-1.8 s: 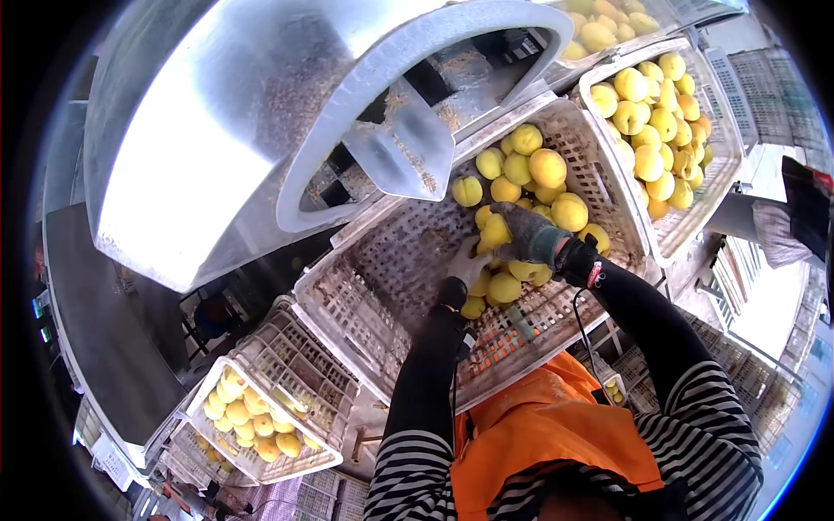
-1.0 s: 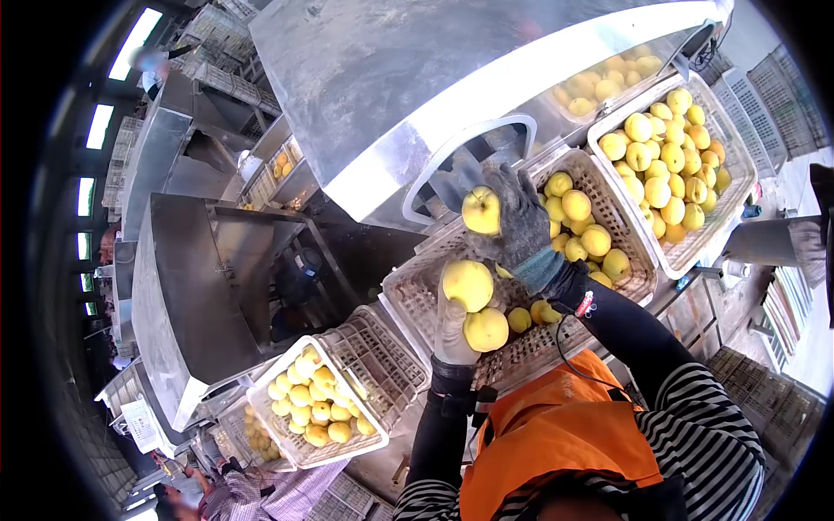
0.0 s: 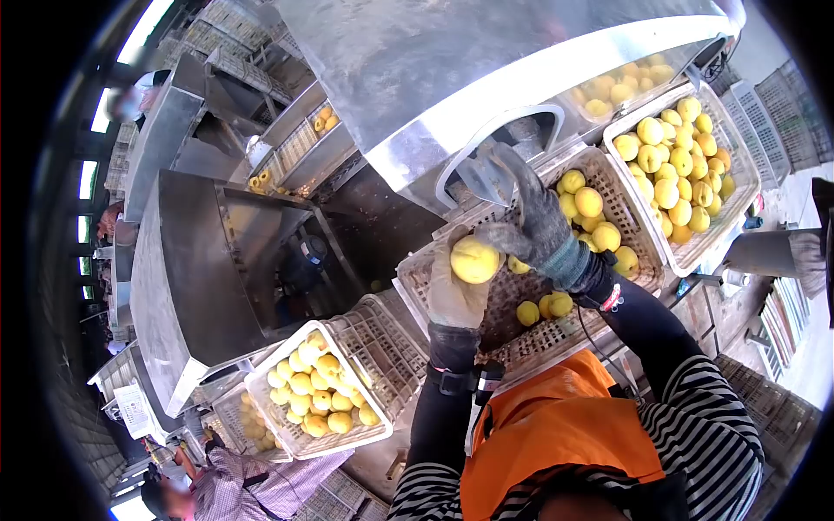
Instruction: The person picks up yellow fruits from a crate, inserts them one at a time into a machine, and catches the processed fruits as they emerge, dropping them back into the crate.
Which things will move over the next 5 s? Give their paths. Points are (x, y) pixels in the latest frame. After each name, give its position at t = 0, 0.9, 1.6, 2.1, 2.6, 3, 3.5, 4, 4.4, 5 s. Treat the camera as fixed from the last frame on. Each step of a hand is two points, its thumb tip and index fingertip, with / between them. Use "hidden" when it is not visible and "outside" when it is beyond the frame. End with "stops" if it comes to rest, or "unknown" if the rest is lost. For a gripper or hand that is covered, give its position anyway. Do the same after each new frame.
worn white plastic crate: (532, 267) (532, 267) (532, 267) (532, 267) (532, 267) (532, 267) (532, 267) (532, 267) (531, 264) (515, 274)
orange-yellow peach: hidden hidden (566, 234) (529, 225) hidden hidden hidden hidden hidden hidden
greenish-yellow peach: hidden hidden (536, 217) (491, 240) (481, 232) hidden hidden hidden hidden hidden
yellow peach: (519, 263) (517, 260) (513, 273) (507, 289) (489, 273) (474, 261) (506, 253) hidden hidden hidden
left hand: (446, 241)/(464, 227) (525, 260)/(498, 236) (546, 228)/(523, 207) (510, 265)/(462, 232) (481, 251)/(450, 232) (443, 240)/(444, 224) (492, 250)/(483, 233) (469, 267)/(450, 251) (448, 324)/(433, 315) (419, 335)/(411, 325)
right hand: (487, 209)/(496, 158) (495, 186)/(506, 164) (565, 249)/(562, 211) (512, 241)/(537, 184) (468, 246)/(493, 185) (463, 180)/(496, 131) (493, 276)/(511, 208) (463, 151)/(477, 132) (633, 255)/(655, 225) (635, 266)/(647, 243)

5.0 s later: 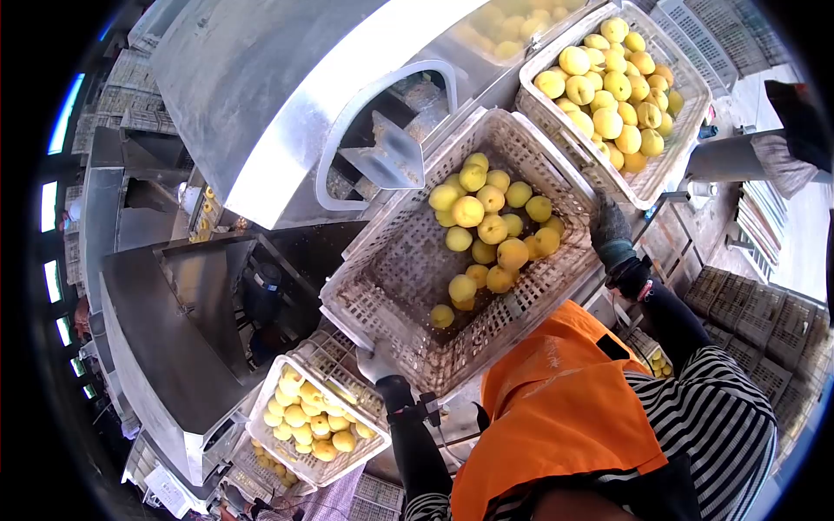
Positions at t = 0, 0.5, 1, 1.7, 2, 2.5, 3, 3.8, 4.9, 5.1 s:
greenish-yellow peach: hidden hidden (474, 196) (481, 283) (471, 278) (421, 225) hidden hidden hidden hidden
orange-yellow peach: hidden (469, 231) (462, 242) (428, 292) (417, 284) (392, 273) (393, 263) hidden hidden hidden
orange-yellow peach: hidden hidden hidden hidden hidden hidden hidden (439, 254) (391, 256) (390, 248)
left hand: (382, 340)/(371, 333) (474, 238)/(449, 211) (474, 240)/(458, 229) (428, 302)/(414, 272) (402, 300)/(404, 261) (347, 284)/(389, 246) (382, 263)/(409, 241) (442, 253)/(416, 239) (350, 268)/(382, 231) (345, 253)/(370, 218)
right hand: (590, 210)/(598, 181) (475, 186)/(474, 163) (474, 210)/(467, 181) (468, 311)/(471, 239) (461, 312)/(460, 229) (405, 254)/(409, 172) (384, 282)/(380, 170) (383, 150)/(390, 119) (363, 169)/(379, 114) (365, 215)/(364, 116)

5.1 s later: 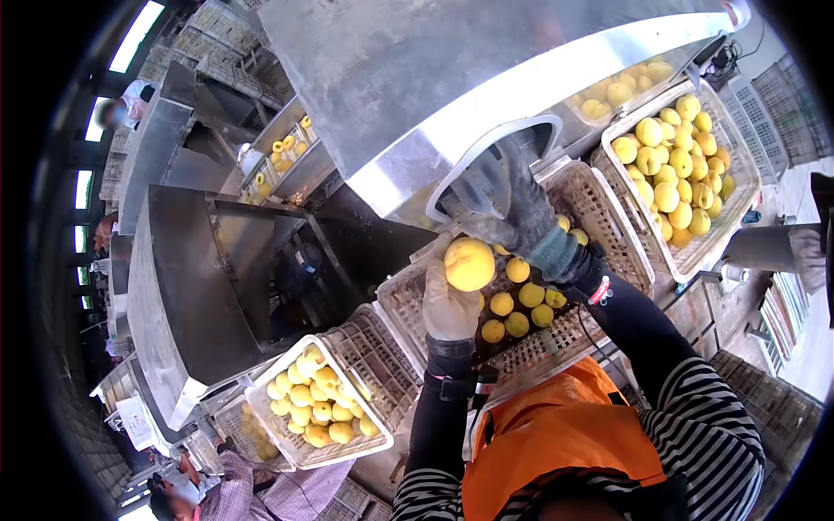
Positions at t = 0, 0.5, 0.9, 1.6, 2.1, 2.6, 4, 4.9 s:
orange-yellow peach: (469, 264) (471, 170) hidden hidden hidden hidden hidden hidden
orange-yellow peach: (502, 247) (502, 247) (499, 244) (527, 256) hidden hidden hidden hidden
greenish-yellow peach: hidden hidden (458, 267) (478, 265) (463, 252) hidden hidden hidden
yellow peach: hidden hidden hidden hidden hidden (471, 273) (472, 277) (482, 163)
left hand: (428, 258)/(456, 232) (447, 259)/(439, 249) (474, 274)/(448, 253) (471, 277)/(473, 245) (432, 257)/(447, 226) (482, 268)/(450, 252) (443, 262)/(468, 249) (470, 259)/(483, 255)
right hand: (459, 230)/(481, 143) (464, 172)/(485, 141) (500, 246)/(505, 229) (502, 279)/(529, 213) (465, 264)/(485, 173) (499, 196)/(514, 163) (476, 205)/(504, 161) (464, 170)/(492, 129)

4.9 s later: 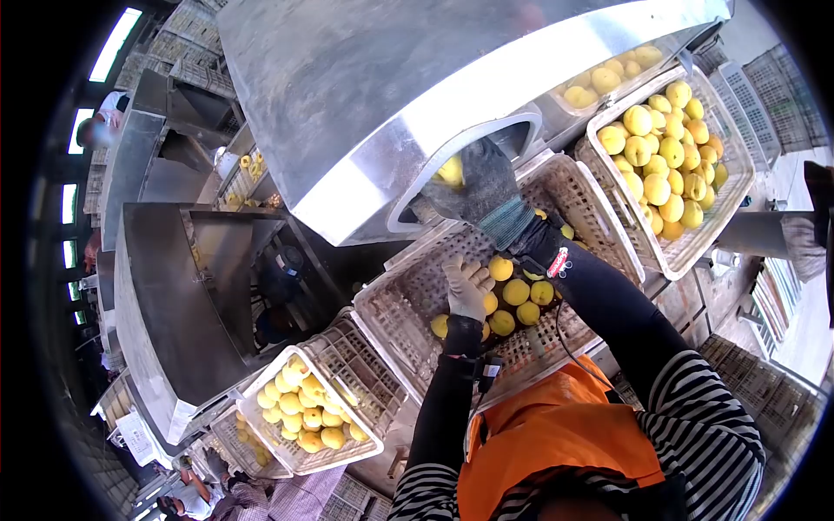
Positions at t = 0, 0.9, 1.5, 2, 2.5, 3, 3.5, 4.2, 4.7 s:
pale yellow peach: hidden hidden (528, 223) (509, 273) (433, 177) hidden hidden hidden hidden
yellow peach: (500, 267) (500, 267) (519, 246) (466, 280) (443, 305) (472, 325) (440, 170) hidden hidden
orange-yellow peach: (489, 302) (489, 302) (489, 311) (488, 323) (441, 348) (442, 348) (444, 293) hidden hidden
orange-yellow peach: hidden hidden hidden hidden (478, 318) (478, 318) (478, 318) (478, 318) (487, 289)
left hand: (449, 261)/(464, 254) (484, 266)/(462, 245) (521, 259)/(513, 227) (483, 296)/(467, 264) (431, 310)/(449, 280) (421, 299)/(452, 284) (397, 277)/(419, 249) (439, 280)/(428, 263) (499, 305)/(485, 275)
right hand: (434, 174)/(463, 126) (437, 173)/(447, 143) (530, 238)/(530, 216) (496, 293)/(516, 240) (418, 186)/(445, 132) (466, 345)/(468, 265) (430, 280)/(450, 192) (425, 177)/(443, 146) (478, 264)/(479, 261)

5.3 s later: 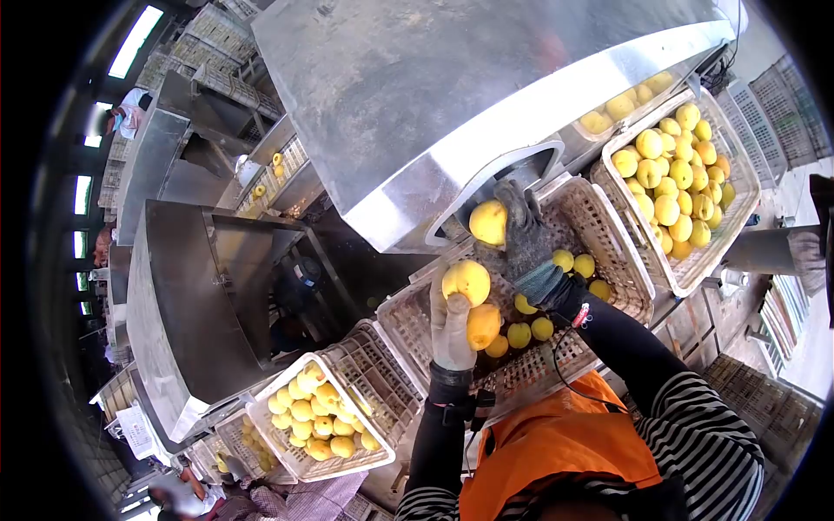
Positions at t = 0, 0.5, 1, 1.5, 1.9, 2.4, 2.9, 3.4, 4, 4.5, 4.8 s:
orange-yellow peach: (465, 283) (502, 275) hidden hidden hidden hidden hidden hidden hidden hidden hidden
orange peach: (482, 326) (485, 327) (467, 300) (475, 219) hidden hidden hidden hidden hidden hidden hidden
yellow peach: hidden hidden hidden hidden (524, 263) (511, 276) (496, 236) hidden hidden hidden hidden
yellow peach: hidden hidden hidden hidden hidden (485, 296) (461, 287) (469, 294) hidden hidden hidden
pale yellow peach: hidden hidden hidden hidden hidden (561, 260) (561, 260) hidden hidden (543, 257) (524, 272)
left hand: (455, 297)/(448, 261) (428, 291)/(460, 247) (423, 287)/(434, 257) (450, 288)/(448, 265) (476, 324)/(449, 318) (480, 294)/(491, 284) (456, 299)/(438, 254) (432, 291)/(442, 260) (508, 327)/(489, 304) (519, 348)/(528, 319) (522, 339)/(529, 319)
right hand: (472, 240)/(502, 183) (472, 280)/(509, 203) (464, 286)/(482, 215) (457, 232)/(496, 180) (473, 191)/(476, 174) (507, 286)/(514, 248) (485, 253)/(512, 199) (457, 211)/(489, 158) (473, 205)/(482, 180) (546, 268)/(550, 247) (519, 292)/(523, 247)

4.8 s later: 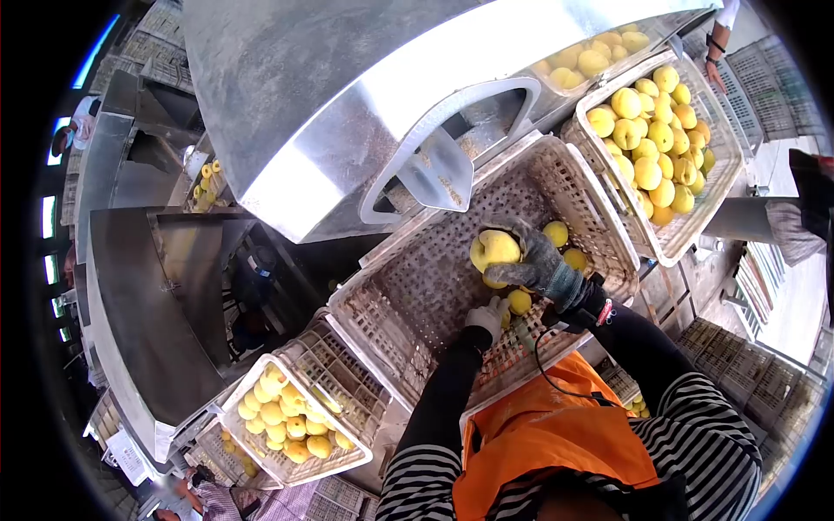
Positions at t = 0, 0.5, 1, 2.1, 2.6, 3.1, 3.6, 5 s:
pale yellow peach: (495, 250) (534, 320) hidden hidden hidden hidden hidden hidden
yellow peach: (503, 314) (440, 291) (412, 287) hidden hidden hidden hidden hidden
yellow peach with dark spot: (469, 342) (474, 376) (423, 388) (467, 364) (435, 188) hidden hidden hidden
pale yellow peach: (496, 275) (496, 275) (496, 275) (496, 275) (496, 275) (505, 266) (514, 257) (432, 253)
left hand: (493, 315)/(499, 293) (435, 307)/(436, 267) (361, 288)/(435, 264) (364, 310)/(379, 258) (428, 255)/(418, 224) (514, 278)/(498, 246) (509, 266)/(506, 241) (445, 260)/(390, 232)
right hand: (489, 271)/(490, 217) (467, 307)/(501, 211) (394, 178)/(430, 96) (459, 332)/(461, 264) (415, 203)/(447, 122) (496, 235)/(496, 215) (534, 267)/(524, 242) (396, 305)/(422, 201)

